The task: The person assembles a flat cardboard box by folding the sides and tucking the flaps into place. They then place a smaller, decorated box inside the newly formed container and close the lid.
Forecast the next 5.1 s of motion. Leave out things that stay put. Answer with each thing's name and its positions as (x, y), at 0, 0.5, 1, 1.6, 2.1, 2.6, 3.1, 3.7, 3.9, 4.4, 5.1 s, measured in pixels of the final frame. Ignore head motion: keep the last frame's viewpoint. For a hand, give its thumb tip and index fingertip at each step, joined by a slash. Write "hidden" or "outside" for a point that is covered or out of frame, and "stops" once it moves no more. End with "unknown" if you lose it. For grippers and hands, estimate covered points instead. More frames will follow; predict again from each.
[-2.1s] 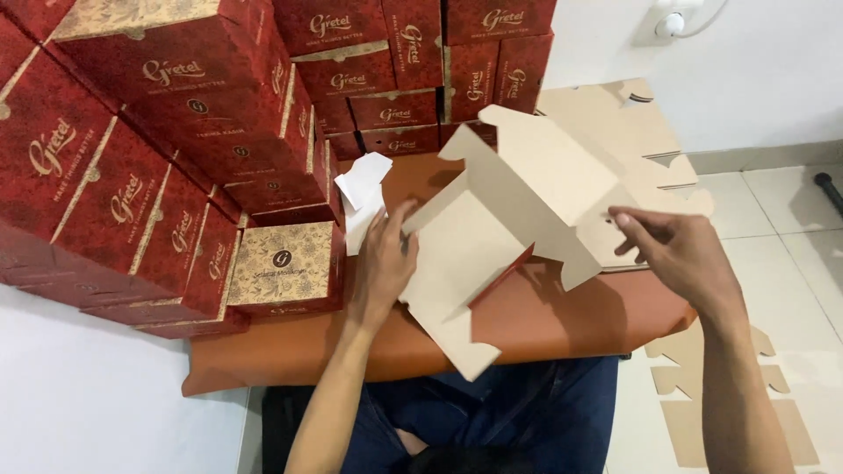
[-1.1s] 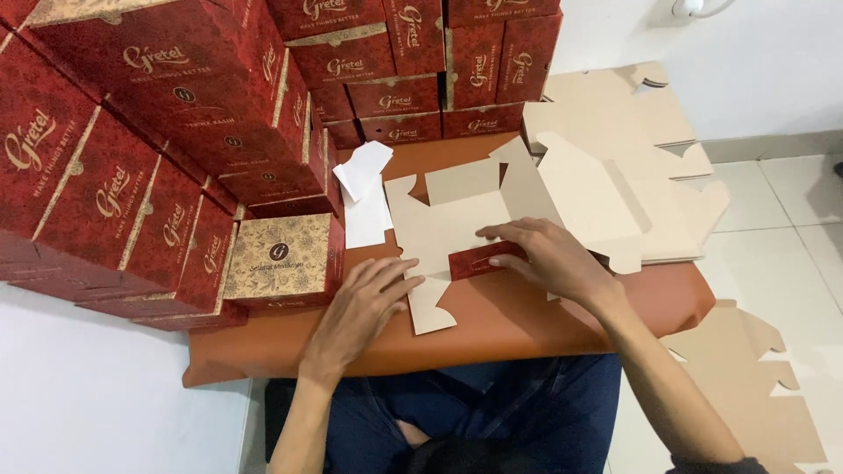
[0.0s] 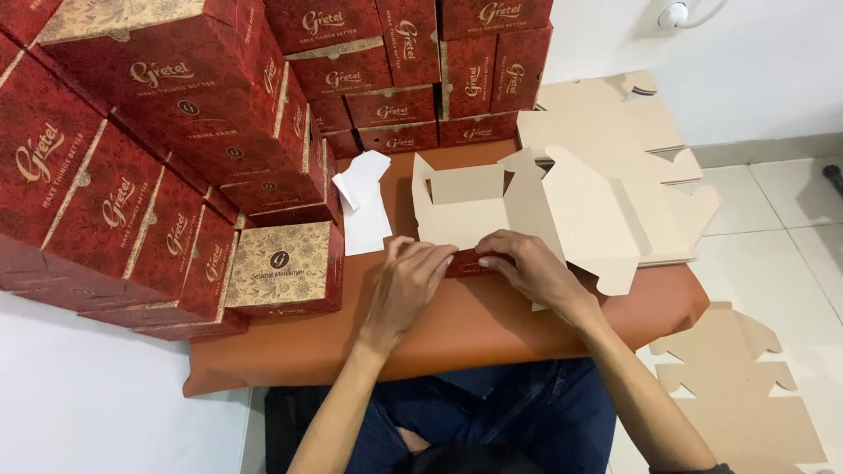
red and gold folding box: (479, 224) (476, 222) (481, 222) (480, 219) (474, 217) (472, 217) (473, 217) (465, 229) (458, 241) (459, 256) (468, 259)
left hand: (450, 258)/(456, 252) (458, 257)/(458, 254) (468, 264)/(468, 254) (470, 264)/(473, 249) (468, 266)/(470, 251) (471, 266)/(471, 255) (467, 267)/(472, 255) (480, 303)/(477, 281) (494, 339)/(491, 296) (412, 224)/(421, 198) (411, 300)/(421, 249)
right hand: (481, 260)/(470, 257) (477, 256)/(470, 244) (546, 253)/(515, 228) (530, 252)/(531, 242) (502, 256)/(503, 245) (495, 265)/(499, 258) (485, 262)/(488, 254) (502, 270)/(499, 274) (512, 284)/(507, 283) (491, 333)/(490, 310) (554, 250)/(541, 243)

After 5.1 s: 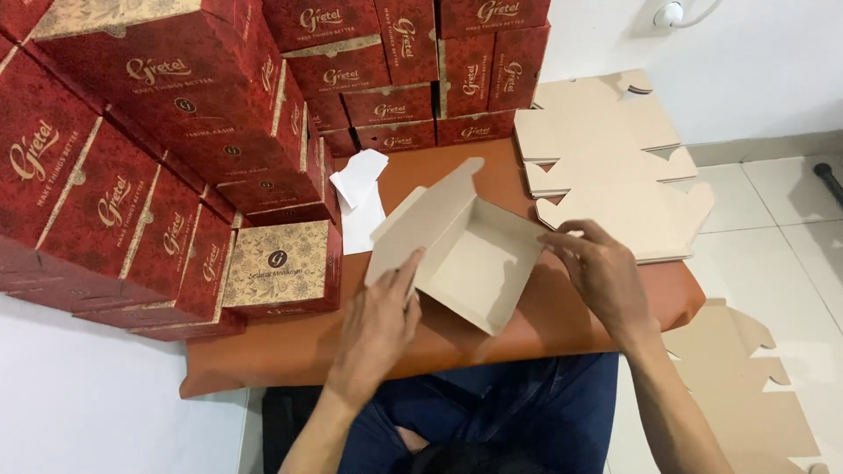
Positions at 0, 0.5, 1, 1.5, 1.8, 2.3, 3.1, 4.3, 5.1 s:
red and gold folding box: (468, 257) (462, 235) (469, 227) stops
left hand: (411, 298)/(421, 247) (462, 331)/(441, 275) (467, 272)/(462, 279) (466, 269)/(461, 268) (465, 270)/(459, 268) (467, 273)/(465, 267) (467, 272)/(470, 264) (452, 265)/(449, 257) (461, 270)/(462, 267)
right hand: (553, 248)/(540, 240) (542, 252)/(516, 240) (528, 293)/(522, 280) (523, 248)/(531, 249) (517, 248)/(526, 250) (511, 248)/(530, 253) (504, 255)/(511, 254) (499, 263)/(507, 254) (494, 264)/(504, 256)

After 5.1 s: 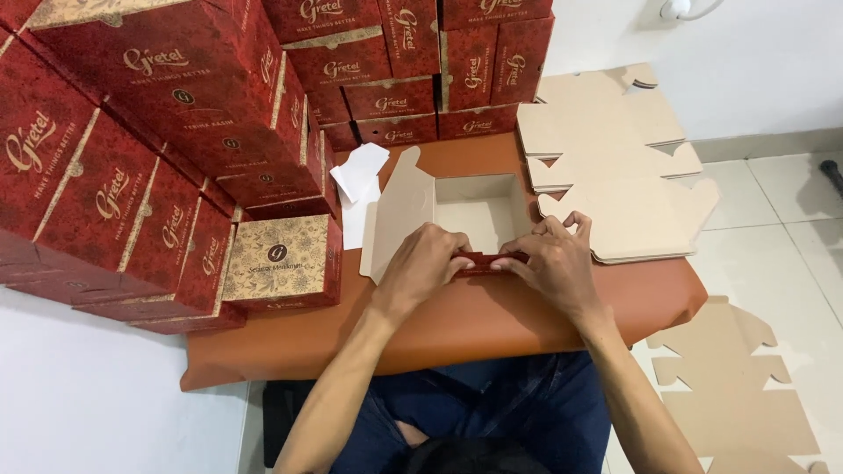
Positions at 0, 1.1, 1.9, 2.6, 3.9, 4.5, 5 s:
red and gold folding box: (470, 220) (475, 252) (465, 249) (460, 230) (464, 236) stops
left hand: (462, 267)/(463, 264) (452, 292)/(454, 301) (380, 209)/(370, 212) (388, 198)/(386, 180) (419, 271)/(416, 215) (425, 270)/(419, 225) (428, 268)/(423, 229)
right hand: (495, 260)/(505, 252) (518, 221)/(520, 211) (517, 173)/(516, 162) (530, 201)/(534, 156) (516, 271)/(502, 207) (512, 261)/(490, 221) (503, 260)/(487, 233)

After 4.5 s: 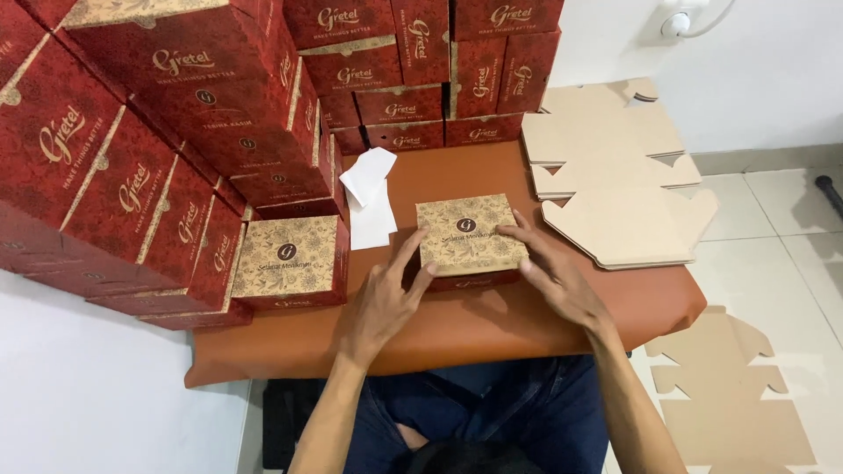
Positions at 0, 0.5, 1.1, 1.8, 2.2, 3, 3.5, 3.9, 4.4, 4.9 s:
left hand: (434, 268)/(427, 226) (436, 267)/(431, 230) (430, 261)/(439, 231) (431, 266)/(437, 236) (432, 266)/(440, 237) (444, 273)/(439, 239) (450, 289)/(437, 236) (445, 281)/(429, 237) (444, 283)/(428, 237) (441, 286)/(422, 231)
right hand: (518, 262)/(496, 223) (508, 262)/(493, 236) (517, 253)/(489, 235) (507, 256)/(489, 238) (485, 256)/(474, 230) (491, 255)/(477, 231) (512, 251)/(500, 212) (499, 256)/(495, 217) (493, 254)/(487, 217) (484, 270)/(488, 216)

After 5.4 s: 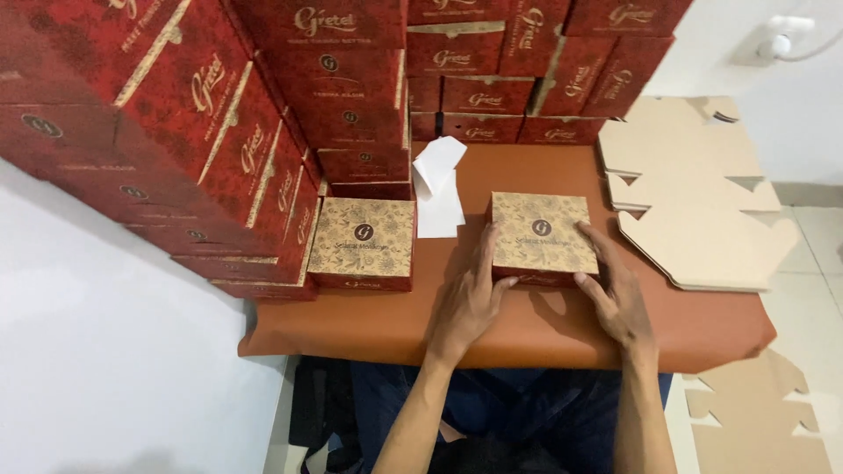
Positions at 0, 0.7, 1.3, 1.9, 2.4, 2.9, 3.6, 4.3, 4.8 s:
red and gold folding box: (541, 237) (497, 244) (369, 231) (358, 207) stops
flat cardboard box blank: (689, 190) (689, 190) (689, 190) (689, 190) (689, 190) (689, 190) (694, 190) (711, 188) (742, 176)
left hand: (515, 281)/(497, 220) (471, 303)/(447, 262) (370, 296)/(330, 271) (406, 282)/(350, 256) (427, 301)/(391, 284) (601, 236)/(595, 230) (632, 210)/(625, 215) (665, 193)/(660, 201) (689, 167)/(679, 170)
right hand: (576, 273)/(579, 223) (535, 300)/(551, 252) (394, 284)/(424, 226) (396, 262)/(424, 201) (479, 260)/(502, 207) (765, 203)/(773, 188) (768, 195)/(781, 199) (824, 184)/(822, 188) outside

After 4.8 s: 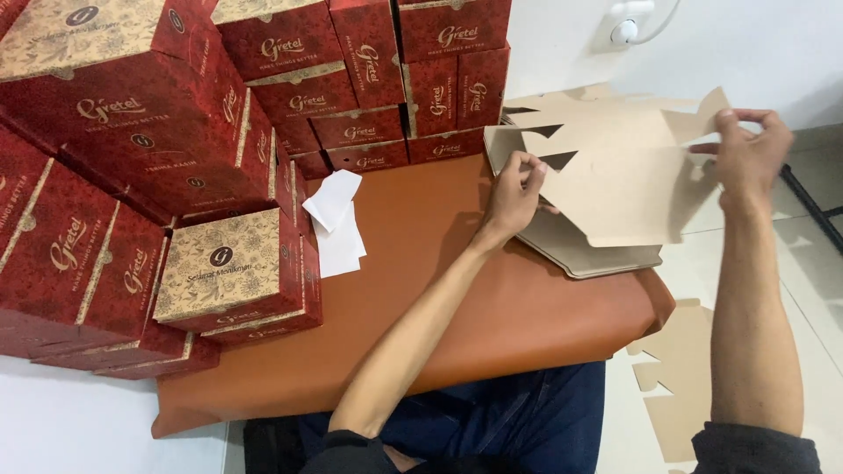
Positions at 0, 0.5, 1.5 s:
flat cardboard box blank: (609, 161) (565, 240) (443, 261)
left hand: (545, 165)/(541, 168) (474, 261)/(477, 248) (356, 404)/(341, 389)
right hand: (722, 113)/(730, 116) (682, 205)/(692, 205) (574, 352)/(577, 344)

